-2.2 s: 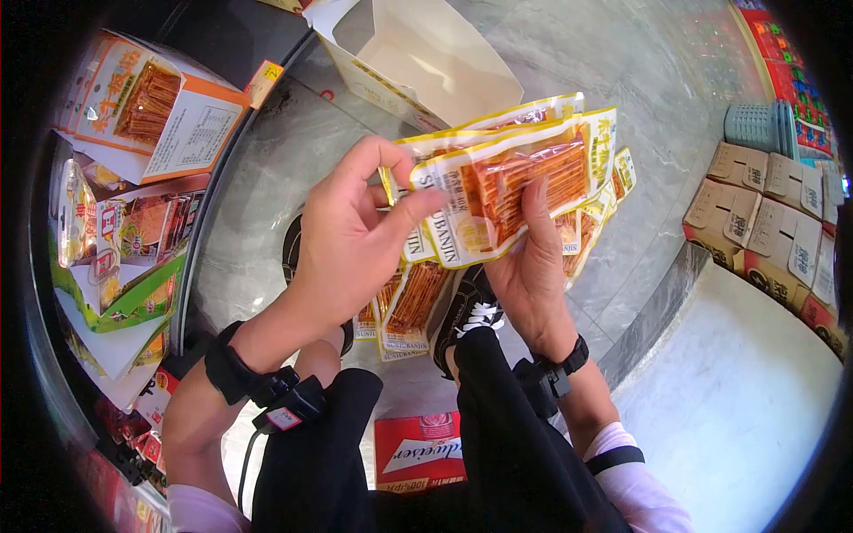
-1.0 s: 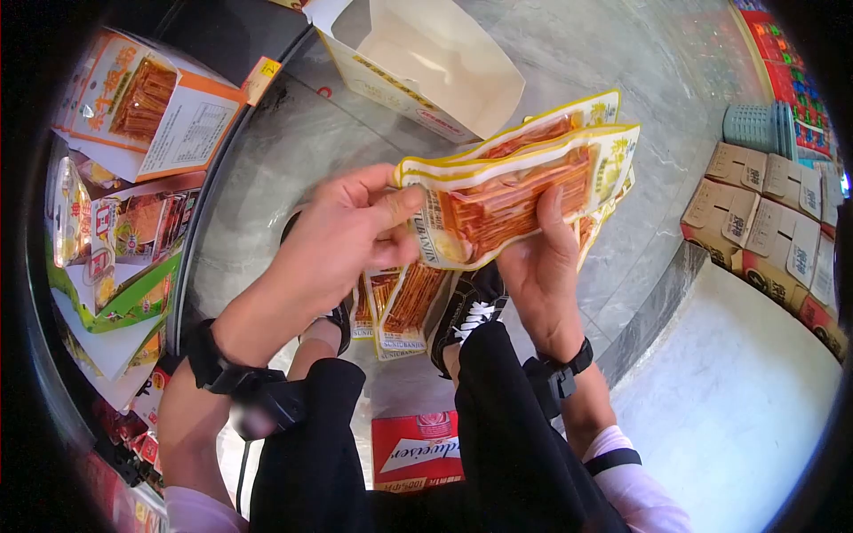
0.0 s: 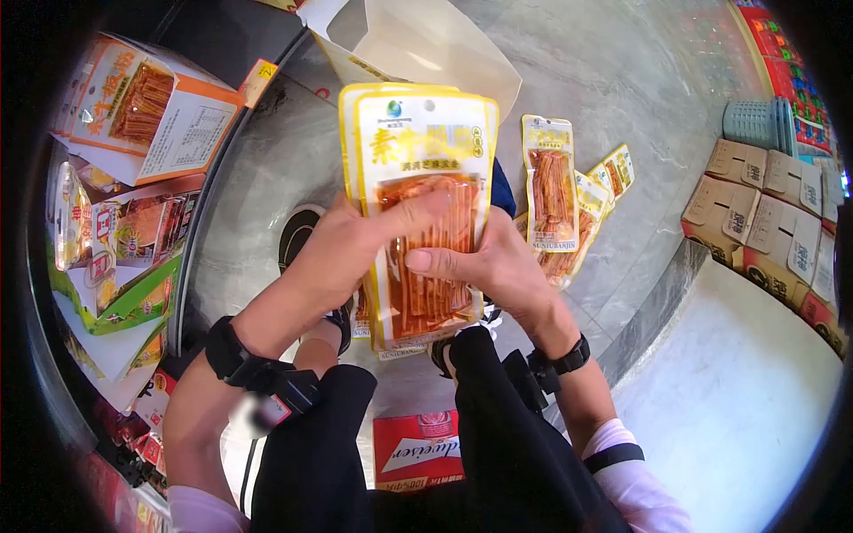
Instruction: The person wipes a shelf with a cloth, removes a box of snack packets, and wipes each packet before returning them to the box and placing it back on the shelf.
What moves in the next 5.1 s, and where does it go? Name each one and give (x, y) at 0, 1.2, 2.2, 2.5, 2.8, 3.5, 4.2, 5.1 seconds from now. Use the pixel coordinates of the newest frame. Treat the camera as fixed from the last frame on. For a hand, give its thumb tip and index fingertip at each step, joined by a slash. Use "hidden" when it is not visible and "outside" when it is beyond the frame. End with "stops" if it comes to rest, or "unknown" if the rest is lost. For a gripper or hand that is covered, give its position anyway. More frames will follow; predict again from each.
white cardboard display box: (416, 53) (449, 79) (394, 18) (394, 18) (372, 57) (455, 68) stops
first stack of yellow snack packets: (420, 213) (367, 182) (397, 195) (341, 174) (264, 187) (340, 204) (402, 197) (378, 195)
yellow snack packet: (550, 183) (550, 183) (393, 179) (333, 167) (253, 186) (339, 208) (406, 197) hidden
yellow snack packet: (584, 224) (584, 224) (584, 224) (584, 224) (584, 224) (558, 243) (523, 213) (403, 177)
left hand: (437, 203)/(440, 174) (371, 213)/(408, 170) (396, 204)/(419, 160) (362, 229)/(371, 170) (266, 234)/(319, 147) (348, 262)/(363, 192) (411, 221)/(422, 172) (417, 235)/(422, 176)
right hand: (411, 267)/(407, 218) (456, 141)/(408, 161) (417, 206)/(442, 167) (412, 193)/(436, 174) (352, 173)/(348, 124) (558, 240)/(589, 224) (549, 195)/(526, 154) (404, 181)/(456, 168)

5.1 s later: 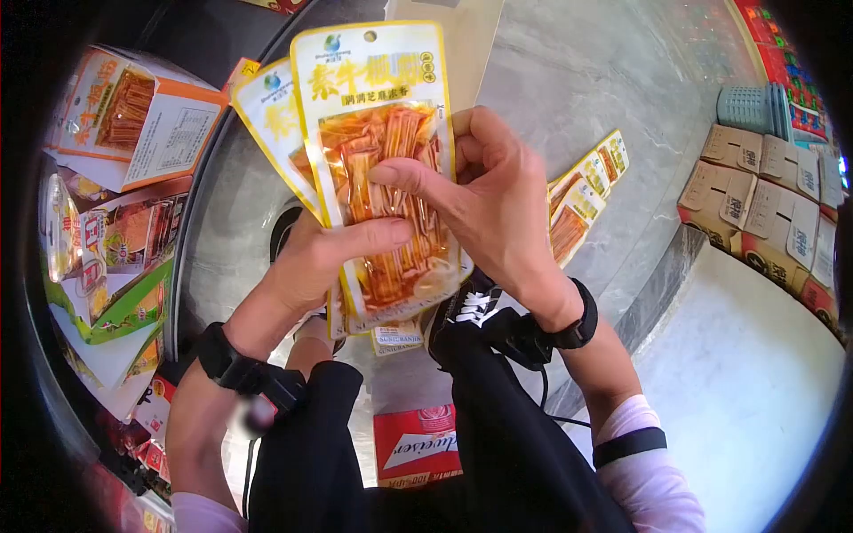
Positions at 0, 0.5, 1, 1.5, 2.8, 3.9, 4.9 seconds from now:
white cardboard display box: (464, 40) (464, 40) (464, 40) (464, 40) (406, 60) (420, 73) (411, 70)
first stack of yellow snack packets: (360, 187) (302, 149) (389, 161) (568, 122) (399, 49) (422, 20) (422, 20)
yellow snack packet: (384, 167) (314, 132) (376, 155) hidden hidden hidden hidden
second stack of yellow snack packets: (580, 203) (580, 203) (580, 203) (580, 203) (580, 203) (580, 203) (567, 226)
left hand: (402, 226)/(407, 166) (350, 183)/(353, 133) (407, 235)/(404, 172) (409, 170)/(405, 113) (364, 191)/(395, 167) (365, 198)/(388, 180) (422, 211)/(447, 188)
right hand: (386, 172)/(441, 156) (392, 245)/(422, 233) (396, 184)/(375, 143) (591, 164)/(547, 106) (386, 42)/(424, 6) (414, 110)/(397, 88) (565, 263)/(568, 261)

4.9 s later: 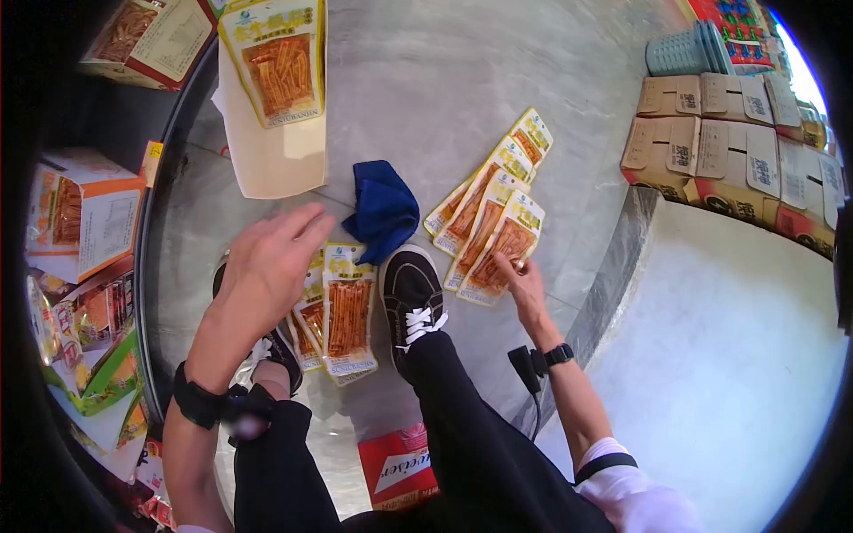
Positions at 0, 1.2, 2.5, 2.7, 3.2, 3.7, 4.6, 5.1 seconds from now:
second stack of yellow snack packets: (493, 220) (489, 212) (483, 206) (489, 212) (514, 167) (461, 187) (310, 245) (296, 261)
left hand: (306, 248)/(324, 220) (289, 275)/(302, 253) (291, 282)/(309, 258) (290, 281)/(307, 257) (290, 280)/(306, 259) (292, 282)/(307, 259) (324, 236)/(320, 199) (307, 216)/(307, 185)
right hand: (499, 258)/(505, 255) (491, 213)/(500, 203) (482, 201)/(491, 193) (501, 208)/(507, 194) (514, 155)/(515, 153) (478, 213)/(495, 167) (317, 296)/(313, 245) (320, 317)/(304, 254)

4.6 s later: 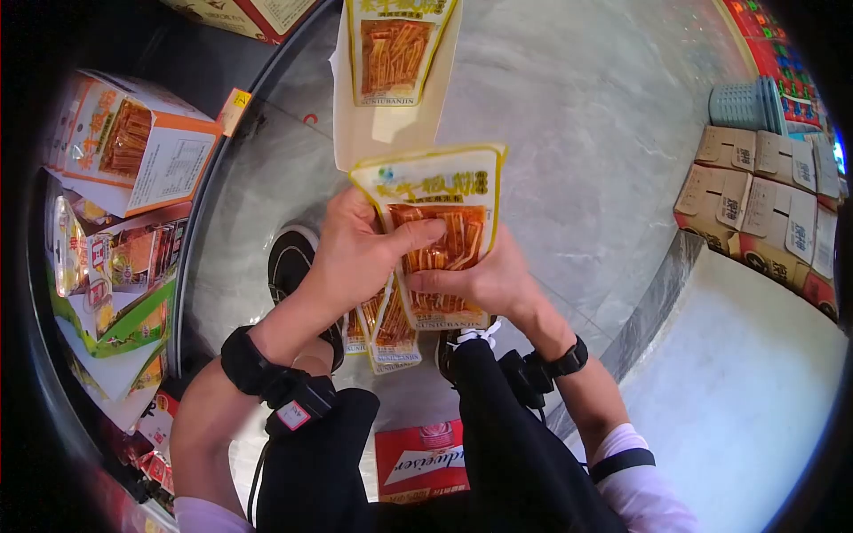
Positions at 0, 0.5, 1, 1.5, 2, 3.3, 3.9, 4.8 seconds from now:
second stack of yellow snack packets: (437, 233) (426, 245) (470, 185) (406, 183) (378, 196) (464, 288) (431, 275) (381, 195)
blue cloth: (486, 211) (486, 211) (473, 206) (463, 202) (456, 199) (525, 194) (509, 203) (376, 204)
left hand: (438, 227)/(438, 190) (433, 204)/(432, 173) (436, 226)/(426, 172) (403, 263)/(425, 201) (382, 260)/(393, 207) (405, 351)/(432, 268) (396, 330)/(415, 260) (364, 249)/(378, 203)
right hand: (412, 283)/(414, 232) (410, 305)/(401, 240) (435, 245)/(431, 183) (373, 211)/(386, 166) (451, 222)/(457, 191) (615, 203)/(519, 160) (466, 201)/(496, 190) (391, 265)/(382, 181)

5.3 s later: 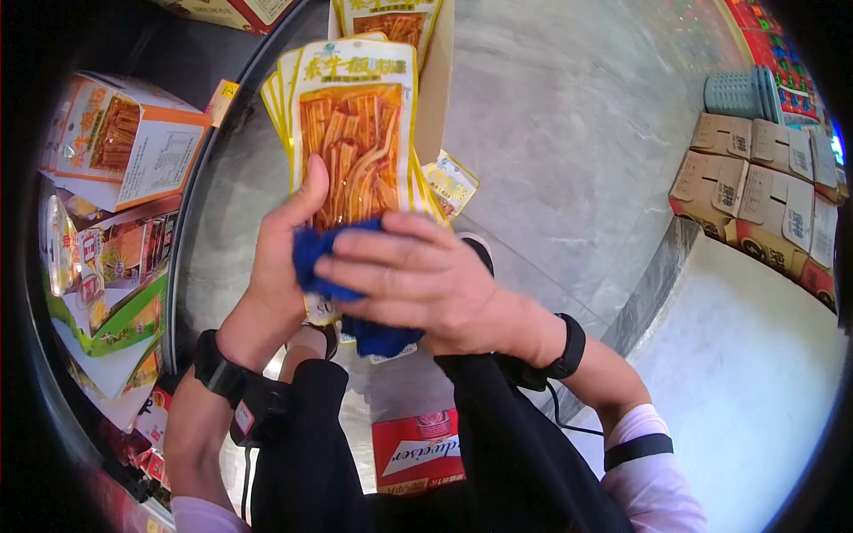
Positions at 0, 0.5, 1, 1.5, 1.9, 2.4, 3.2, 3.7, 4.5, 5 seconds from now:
second stack of yellow snack packets: (355, 167) (369, 170) (328, 176) (365, 166) (388, 196) (380, 202) (368, 178) (360, 152) (390, 211) (377, 220)
blue cloth: (357, 286) (518, 145) (460, 243) (467, 161) (472, 147) (456, 183) (453, 207) (494, 276) (455, 203) (455, 203)
left hand: (308, 160)/(370, 157) (279, 148)/(351, 130) (253, 170)/(316, 146) (318, 184)/(356, 149) (340, 198)/(383, 182) (356, 180)/(375, 174) (358, 162)/(371, 140) (323, 96)/(351, 90) (377, 253)/(362, 168) (353, 238)/(338, 178)
right hand: (406, 319)/(359, 291) (485, 203)/(496, 123) (470, 257)/(441, 220) (451, 227)/(403, 97) (398, 172)/(384, 114) (360, 254)/(373, 175) (376, 310)/(357, 233) (474, 318)/(460, 251) (451, 270)/(450, 202) (428, 219)/(396, 188)

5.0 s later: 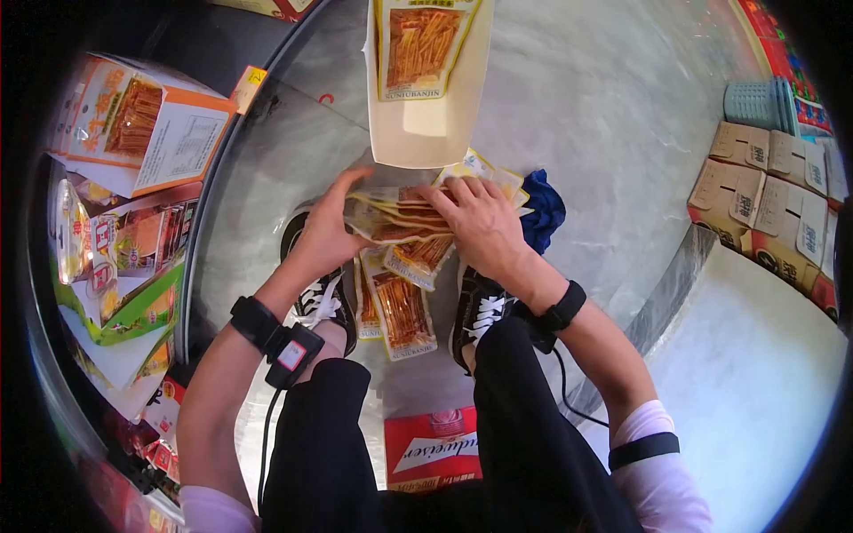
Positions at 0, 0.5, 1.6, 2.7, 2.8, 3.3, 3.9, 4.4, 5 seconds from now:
white cardboard display box: (426, 91) (426, 91) (426, 91) (410, 90) (410, 91) (418, 83) (426, 75) (426, 78) (411, 59)
second stack of yellow snack packets: (407, 216) (413, 205) (536, 116) (464, 28) (456, 28) (422, 61) (412, 67) (413, 74) (407, 46)
left hand: (381, 234)/(368, 172) (378, 221)/(372, 179) (507, 275)/(494, 179) (433, 135)/(385, 109) (439, 152)/(379, 116) (448, 208)/(437, 171) (422, 189)/(434, 172) (425, 192)/(436, 170) (395, 143)/(410, 124)
right hand: (457, 218)/(427, 185) (443, 218)/(426, 183) (516, 180)/(516, 108) (410, 86)/(428, 43) (404, 85)/(421, 42) (378, 100)/(450, 16) (423, 56)/outside (424, 66)/outside (469, 180)/(480, 151)

